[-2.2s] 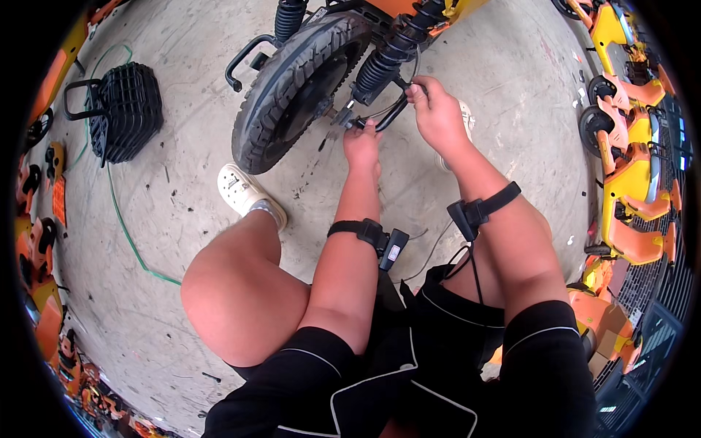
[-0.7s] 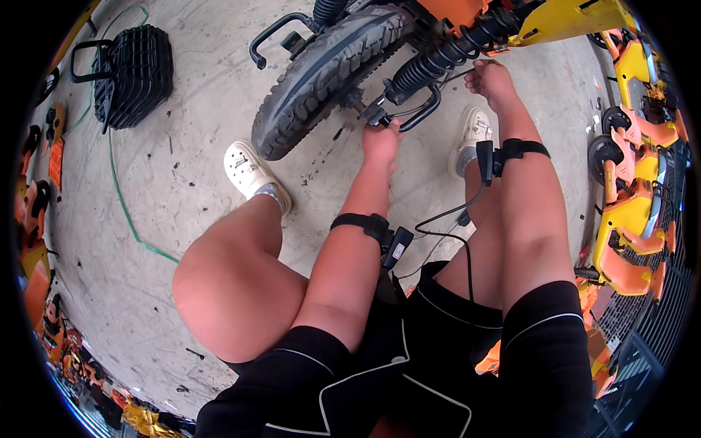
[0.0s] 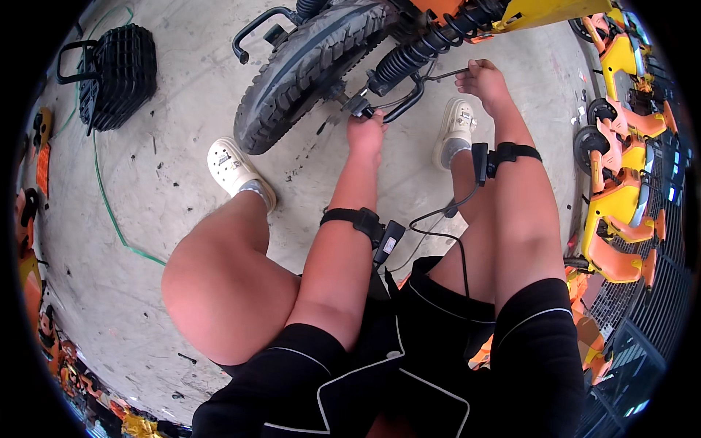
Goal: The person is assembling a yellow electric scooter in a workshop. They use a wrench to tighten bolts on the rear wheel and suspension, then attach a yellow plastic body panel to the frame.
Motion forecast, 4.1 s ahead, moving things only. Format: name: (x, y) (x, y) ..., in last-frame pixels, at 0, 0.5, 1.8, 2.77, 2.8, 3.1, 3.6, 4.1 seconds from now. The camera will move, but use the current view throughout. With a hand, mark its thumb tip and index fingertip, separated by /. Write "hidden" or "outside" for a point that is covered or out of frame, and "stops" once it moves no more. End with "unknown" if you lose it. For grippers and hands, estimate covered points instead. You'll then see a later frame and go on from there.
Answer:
small dark metal wrench: (451, 73) (437, 80) (445, 70) (441, 66) (441, 66) (433, 70) (422, 120) (456, 104)
left hand: (379, 111)/(374, 110) (382, 111)/(377, 109) (379, 110)/(372, 109) (375, 107)/(361, 105) stops
right hand: (469, 60)/(465, 63) (447, 83)/(443, 77) (460, 59)/(458, 57) (459, 55)/(451, 52) (459, 55)/(451, 51) (461, 56)/(465, 55) (422, 86)/(414, 95) (473, 61)/(460, 62)

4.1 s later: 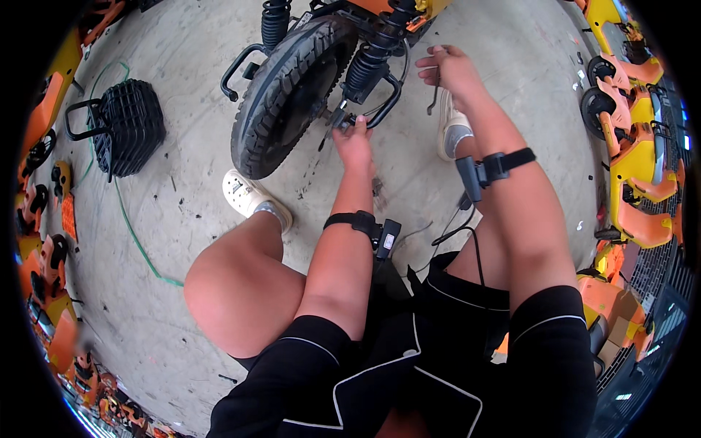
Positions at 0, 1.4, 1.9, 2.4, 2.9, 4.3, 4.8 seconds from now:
small dark metal wrench: (434, 94) (410, 68) (410, 69) (409, 79) (407, 90) hidden hidden
right hand: (438, 47)/(427, 52) (428, 52)/(420, 53) (419, 61)/(417, 60) (381, 116)/(383, 102) (418, 90)/(415, 85) (376, 124)/(372, 114) (411, 94)/(410, 84)

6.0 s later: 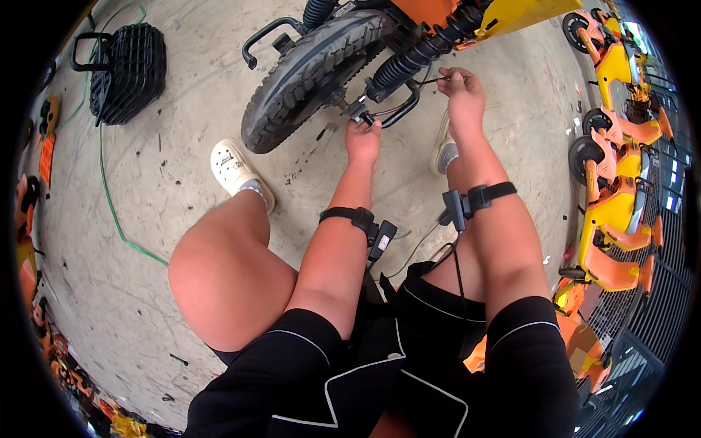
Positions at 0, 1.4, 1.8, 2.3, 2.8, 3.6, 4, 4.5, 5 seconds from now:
small dark metal wrench: (435, 80) (421, 94) (437, 81) (440, 78) (439, 79) hidden hidden hidden (436, 93)
right hand: (454, 73)/(448, 68) (428, 100)/(426, 91) (460, 79)/(452, 71) (464, 75)/(456, 68) (465, 73)/(458, 66) (402, 112)/(400, 104) (385, 134)/(379, 122) (398, 138)/(386, 124) (446, 86)/(441, 79)

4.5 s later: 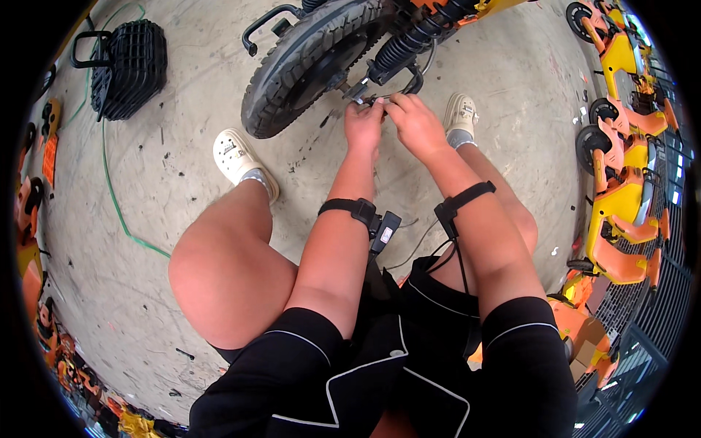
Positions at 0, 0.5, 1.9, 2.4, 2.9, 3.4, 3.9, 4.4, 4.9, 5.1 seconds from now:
small dark metal wrench: hidden (440, 73) (429, 61) (426, 69) (430, 70) (433, 71) (444, 58) (445, 67) (426, 70) (422, 74)
right hand: (403, 121)/(390, 107) (450, 66)/(445, 60) (441, 70)/(435, 65) (436, 81)/(429, 76) (424, 90)/(418, 82) (444, 80)/(439, 72) (463, 60)/(457, 51) (463, 66)/(460, 57) (438, 84)/(433, 76) (433, 88)/(428, 80)

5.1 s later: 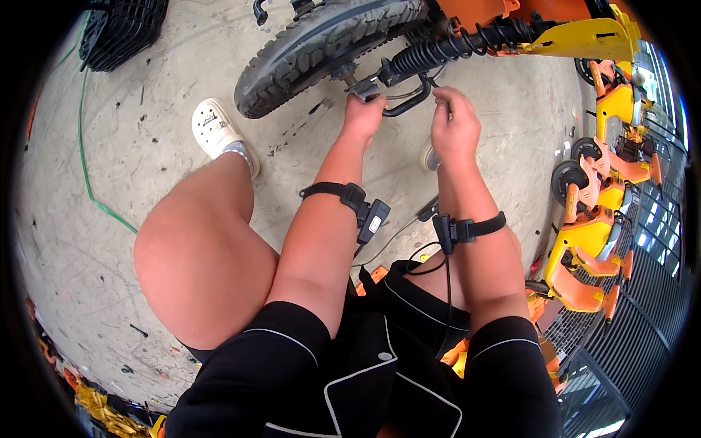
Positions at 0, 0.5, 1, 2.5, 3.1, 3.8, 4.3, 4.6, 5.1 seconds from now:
small dark metal wrench: (435, 85) (437, 83) (440, 82) (443, 81) (432, 84) (449, 74) (444, 75) (467, 90) (447, 82)
right hand: (443, 101)/(440, 93) (428, 102)/(425, 91) (451, 90)/(445, 82) (451, 82)/(454, 80) (438, 87)/(443, 83) (479, 66)/(471, 67) (470, 67)/(461, 69) (494, 86)/(487, 86) (453, 85)/(455, 82)

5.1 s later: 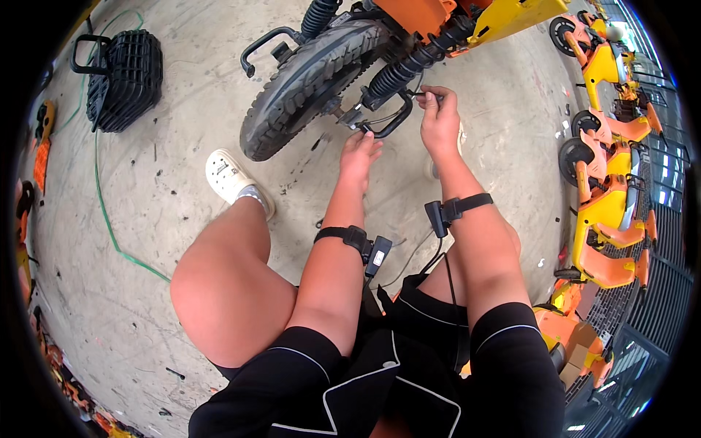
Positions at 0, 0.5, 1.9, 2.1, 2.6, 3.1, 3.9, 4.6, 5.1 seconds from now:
small dark metal wrench: (424, 94) (404, 105) (421, 96) (424, 96) (425, 93) (423, 92) (423, 85) (428, 92) (421, 93)
left hand: (370, 134)/(367, 133) (368, 142)/(369, 139) (367, 136)/(365, 134) (367, 136)/(366, 135) (366, 139)/(365, 136) (362, 128)/(349, 125) (347, 132)/(355, 125) (357, 131)/(357, 123) (355, 137)/(353, 128)
right hand: (429, 95)/(431, 92) (402, 111)/(407, 104) (428, 99)/(430, 95) (433, 96)/(434, 93) (437, 89)/(437, 87) (435, 87)/(434, 86) (440, 72)/(433, 75) (447, 79)/(444, 77) (429, 92)/(430, 87)

